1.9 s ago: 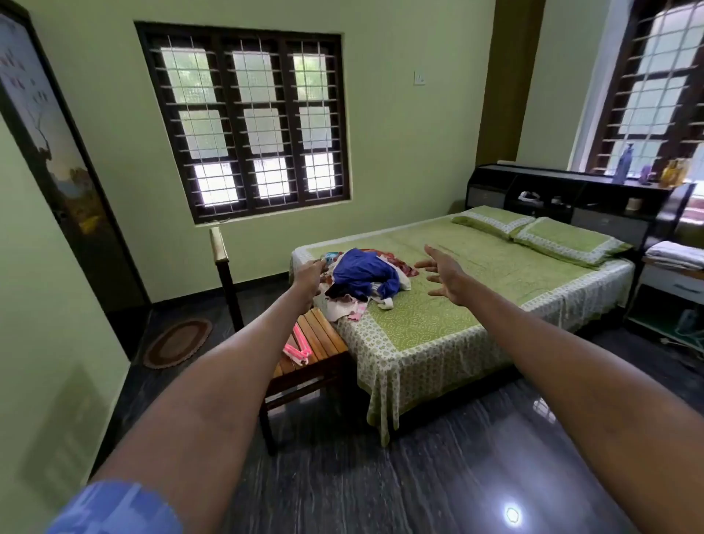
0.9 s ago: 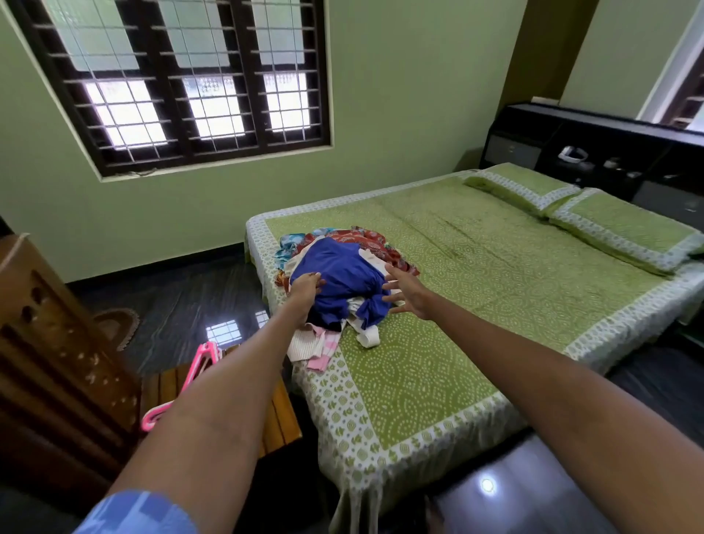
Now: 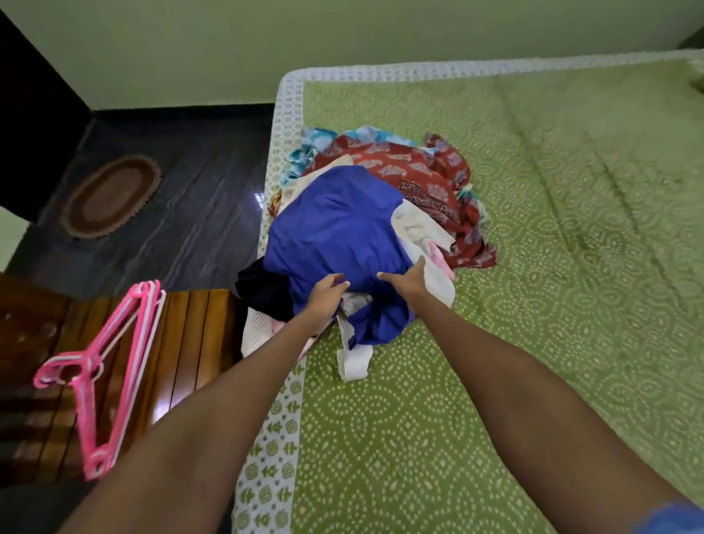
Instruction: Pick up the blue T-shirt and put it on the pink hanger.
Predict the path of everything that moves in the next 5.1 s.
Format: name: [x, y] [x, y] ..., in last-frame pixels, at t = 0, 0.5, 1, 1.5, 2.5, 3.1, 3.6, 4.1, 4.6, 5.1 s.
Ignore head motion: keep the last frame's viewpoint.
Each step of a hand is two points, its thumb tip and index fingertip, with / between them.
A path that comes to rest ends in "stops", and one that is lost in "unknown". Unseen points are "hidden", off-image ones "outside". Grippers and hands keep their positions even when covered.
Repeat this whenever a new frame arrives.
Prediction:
blue Cambridge T-shirt: [339, 242] [351, 314] [343, 384] [329, 449] outside outside [341, 530] [346, 437] [350, 431] [350, 431]
left hand: [347, 283]/[342, 278] [334, 297]/[345, 289] [353, 412]/[347, 422] [242, 446]/[269, 469] unknown
right hand: [379, 279]/[411, 264] [377, 342]/[370, 346] [379, 333]/[361, 331] [395, 485]/[400, 459] outside outside outside [407, 361]/[415, 344] [199, 407]/[201, 403] [109, 401]/[113, 408]

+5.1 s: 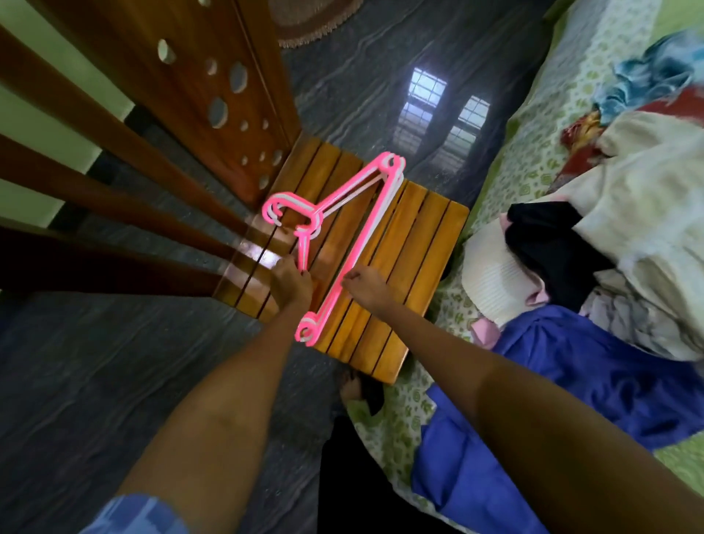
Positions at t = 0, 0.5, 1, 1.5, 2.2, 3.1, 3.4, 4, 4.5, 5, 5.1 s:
blue Cambridge T-shirt: [539, 413] [539, 413] [539, 413] [539, 413] [549, 433] [584, 445] [588, 448] [561, 439] [598, 458] [642, 486] [646, 486]
pink plastic hanger: [339, 237] [365, 226] [593, 394] outside outside [643, 343] [636, 342] [645, 346] [680, 364] outside outside
left hand: [301, 270]/[293, 264] [315, 254]/[313, 238] [564, 360]/[550, 345] [584, 336]/[583, 320] [575, 322]/[576, 310] [655, 347]/[645, 333] [660, 327]/[641, 339] [667, 313]/[644, 341] outside/[694, 362] outside outside
right hand: [346, 281]/[343, 289] [400, 247]/[414, 209] [625, 366]/[645, 397] outside outside outside outside [666, 371]/[655, 370] outside outside outside

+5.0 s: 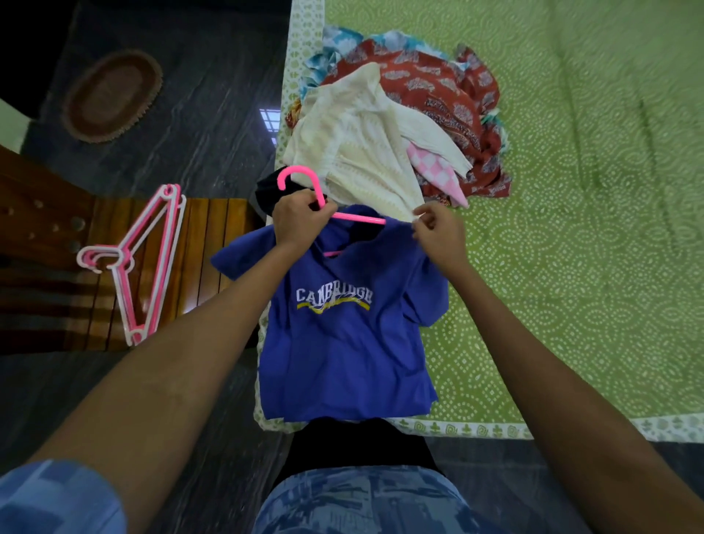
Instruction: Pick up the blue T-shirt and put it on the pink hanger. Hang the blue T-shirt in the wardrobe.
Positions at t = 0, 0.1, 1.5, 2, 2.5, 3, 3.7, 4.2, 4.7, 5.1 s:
blue Cambridge T-shirt: [341, 319] [343, 317] [415, 255] [595, 337] outside outside outside outside outside outside
pink plastic hanger: [328, 225] [332, 222] outside outside hidden hidden hidden hidden hidden hidden
left hand: [328, 199]/[321, 215] [329, 200]/[319, 218] outside outside unknown
right hand: [413, 226]/[410, 221] [412, 238]/[414, 223] outside outside unknown

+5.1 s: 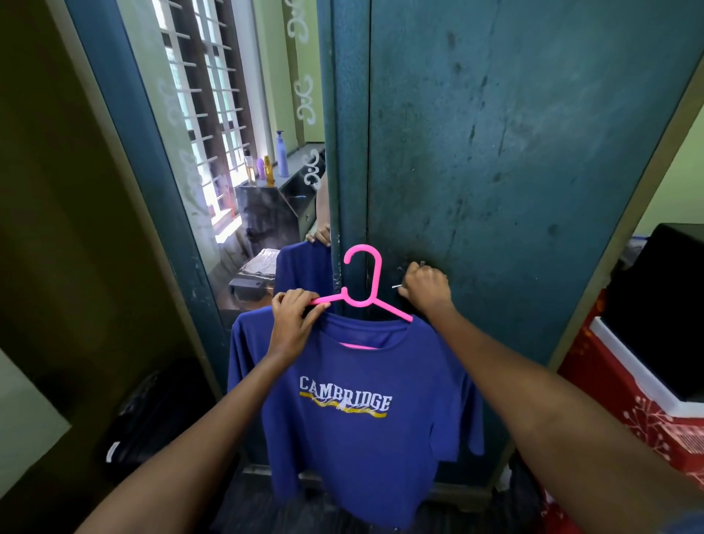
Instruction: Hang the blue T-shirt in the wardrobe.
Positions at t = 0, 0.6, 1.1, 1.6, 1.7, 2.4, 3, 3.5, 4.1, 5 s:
blue Cambridge T-shirt: [352, 410] [347, 417] [337, 466] outside outside outside outside [525, 491] [455, 408] [448, 414]
pink plastic hanger: [363, 306] [358, 319] [347, 355] [363, 439] [375, 440] [446, 422] [520, 340] [565, 270] [462, 268] [427, 301]
teal wardrobe door with handle: [500, 226] [495, 237] [510, 251] [577, 279] [610, 280] outside outside stops
mirrored wardrobe door: [244, 209] [244, 209] [244, 209] [244, 209] [244, 209] [244, 209] [244, 209] [244, 209] [257, 179] [252, 232]
left hand: [324, 302]/[315, 307] [318, 311]/[309, 317] [299, 350]/[295, 350] [309, 427]/[300, 424] [316, 428]/[307, 428] [382, 408]/[373, 409] [453, 327]/[435, 331] [498, 258]/[480, 264] [417, 247]/[416, 252] [337, 328]/[332, 325]
right hand: [407, 294]/[420, 282] [400, 282]/[423, 277] [417, 316]/[440, 307] [486, 381]/[542, 350] [507, 388]/[577, 359] outside [665, 419]/[657, 395] outside [554, 298]/[549, 298] [522, 312]/[516, 296]

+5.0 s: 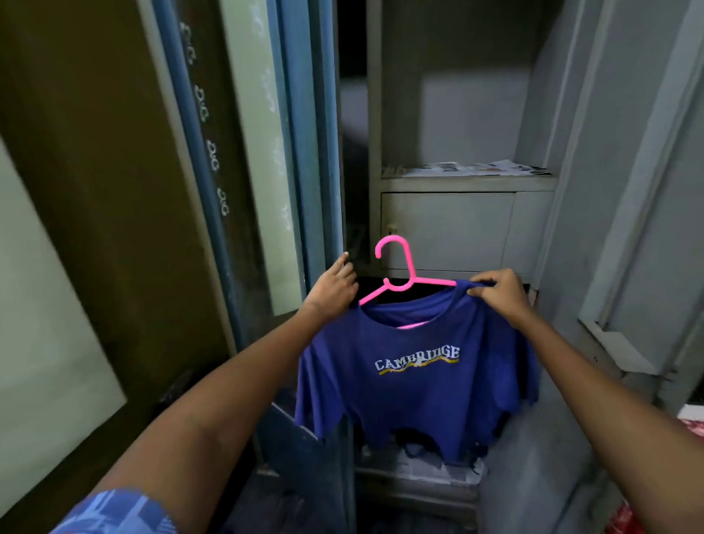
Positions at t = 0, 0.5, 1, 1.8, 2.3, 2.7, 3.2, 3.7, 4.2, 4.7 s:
blue Cambridge T-shirt: [418, 372] [343, 437] [260, 448] [245, 407] [321, 368] [403, 335] [483, 233] [495, 133] [491, 86] [509, 77]
pink plastic hanger: [404, 288] [322, 304] [232, 313] [228, 290] [331, 235] [423, 185] [516, 22] outside outside outside
mirrored wardrobe door: [280, 242] [173, 244] [100, 239] [96, 244] [85, 231] [85, 231] [85, 231] hidden hidden hidden
left hand: [337, 303]/[333, 302] [196, 330]/[203, 287] [60, 332]/[36, 286] [117, 321]/[93, 283] [261, 252]/[262, 252] [352, 201]/[354, 194] [422, 151]/[418, 125] [425, 79]/[423, 35] [416, 42]/outside [418, 45]/[413, 4]
right hand: [470, 295]/[468, 285] [391, 308]/[387, 294] [300, 306]/[292, 297] [292, 288]/[288, 278] [394, 259]/[393, 255] [506, 204]/[510, 213] [600, 8]/[625, 9] outside outside outside

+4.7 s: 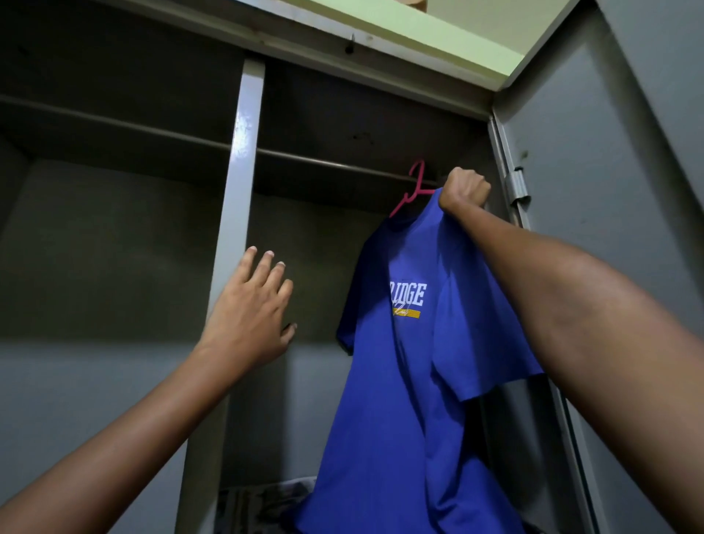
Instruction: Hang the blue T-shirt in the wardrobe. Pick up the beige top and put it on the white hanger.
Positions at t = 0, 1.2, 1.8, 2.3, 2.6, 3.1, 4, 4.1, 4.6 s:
blue Cambridge T-shirt: [418, 363] [450, 386] [446, 356] [435, 386] [434, 456] [434, 456] hidden hidden hidden
pink plastic hanger: [415, 197] [423, 215] [423, 215] hidden hidden hidden hidden hidden hidden
left hand: [305, 317]/[296, 263] [446, 485]/[443, 465] [383, 481]/[369, 475] [452, 478]/[442, 482] outside unknown
right hand: [467, 182]/[460, 182] [459, 479]/[477, 485] [489, 471]/[495, 458] [500, 525]/[495, 532] outside unknown

